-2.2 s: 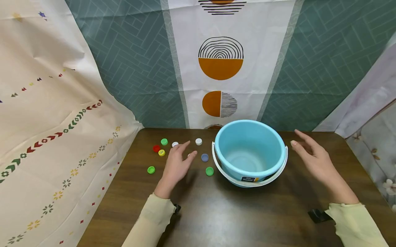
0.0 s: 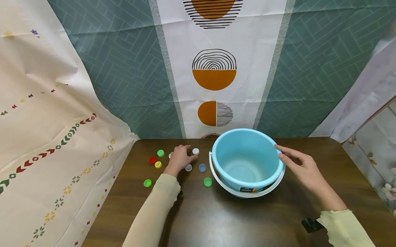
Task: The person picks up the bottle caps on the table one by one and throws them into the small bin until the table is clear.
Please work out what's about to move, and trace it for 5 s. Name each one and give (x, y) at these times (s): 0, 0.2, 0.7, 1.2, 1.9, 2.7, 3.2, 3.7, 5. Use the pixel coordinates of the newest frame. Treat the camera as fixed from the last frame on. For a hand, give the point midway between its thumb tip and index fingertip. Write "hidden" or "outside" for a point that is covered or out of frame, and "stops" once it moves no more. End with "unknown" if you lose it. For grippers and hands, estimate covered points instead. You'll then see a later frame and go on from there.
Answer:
white bottle cap: (196, 151) (196, 151) (196, 150) (196, 151) (192, 150) (186, 144) (189, 136) (194, 131) (232, 133)
left hand: (192, 151) (193, 154) (194, 152) (194, 152) (190, 151) (185, 143) (187, 136) (193, 131) (229, 132)

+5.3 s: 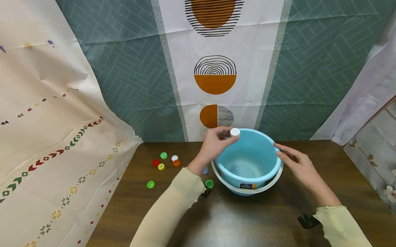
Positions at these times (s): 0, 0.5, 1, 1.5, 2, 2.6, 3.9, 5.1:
white bottle cap: (235, 132) (240, 134) (242, 138) (243, 161) stops
left hand: (235, 135) (240, 136) (241, 136) (235, 132) (216, 128) (199, 142) (201, 164) (201, 165)

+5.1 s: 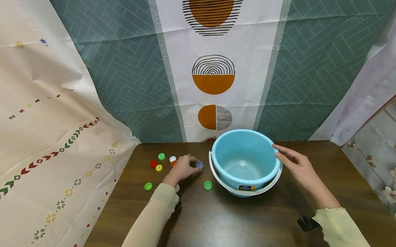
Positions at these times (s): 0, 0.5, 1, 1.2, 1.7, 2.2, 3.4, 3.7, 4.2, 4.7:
blue bottle cap: (200, 165) (196, 152) (194, 146) (193, 144) (194, 141) (200, 135) (229, 133) (234, 135) (237, 136) (237, 137)
left hand: (199, 166) (195, 153) (194, 146) (193, 145) (194, 140) (200, 136) (230, 134) (234, 136) (237, 138) (238, 138)

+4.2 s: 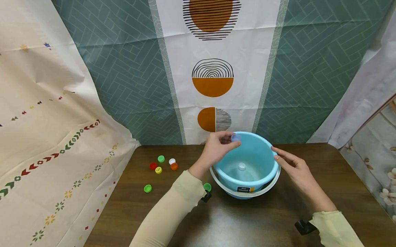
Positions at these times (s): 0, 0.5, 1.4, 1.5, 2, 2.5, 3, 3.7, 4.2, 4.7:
blue bottle cap: (236, 138) (236, 138) (229, 166) stops
left hand: (236, 139) (237, 139) (223, 133) (220, 132) (202, 138) (198, 157) (204, 174) (208, 186) (208, 188) (208, 189)

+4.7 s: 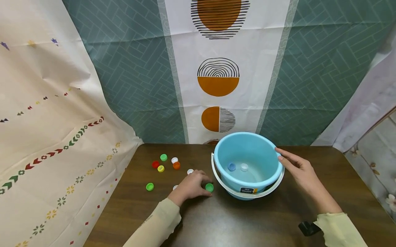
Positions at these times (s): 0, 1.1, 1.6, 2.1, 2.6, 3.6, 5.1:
green bottle cap: (209, 187) (206, 176) (199, 160) (194, 148) (192, 139) (210, 132) (242, 141)
left hand: (211, 190) (207, 178) (200, 161) (193, 149) (192, 139) (210, 134) (243, 142)

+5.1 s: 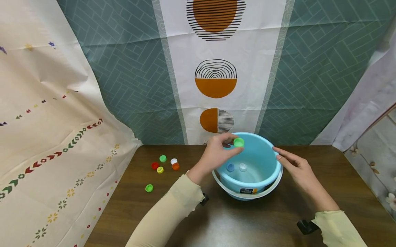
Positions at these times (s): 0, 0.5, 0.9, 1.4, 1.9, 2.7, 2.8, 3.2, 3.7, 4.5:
green bottle cap: (239, 143) (240, 145) (240, 145) (241, 146) (247, 172) hidden hidden hidden hidden hidden
left hand: (240, 144) (241, 148) (241, 148) (242, 147) (240, 143) (220, 133) (215, 132) (198, 130) (183, 142) (185, 163)

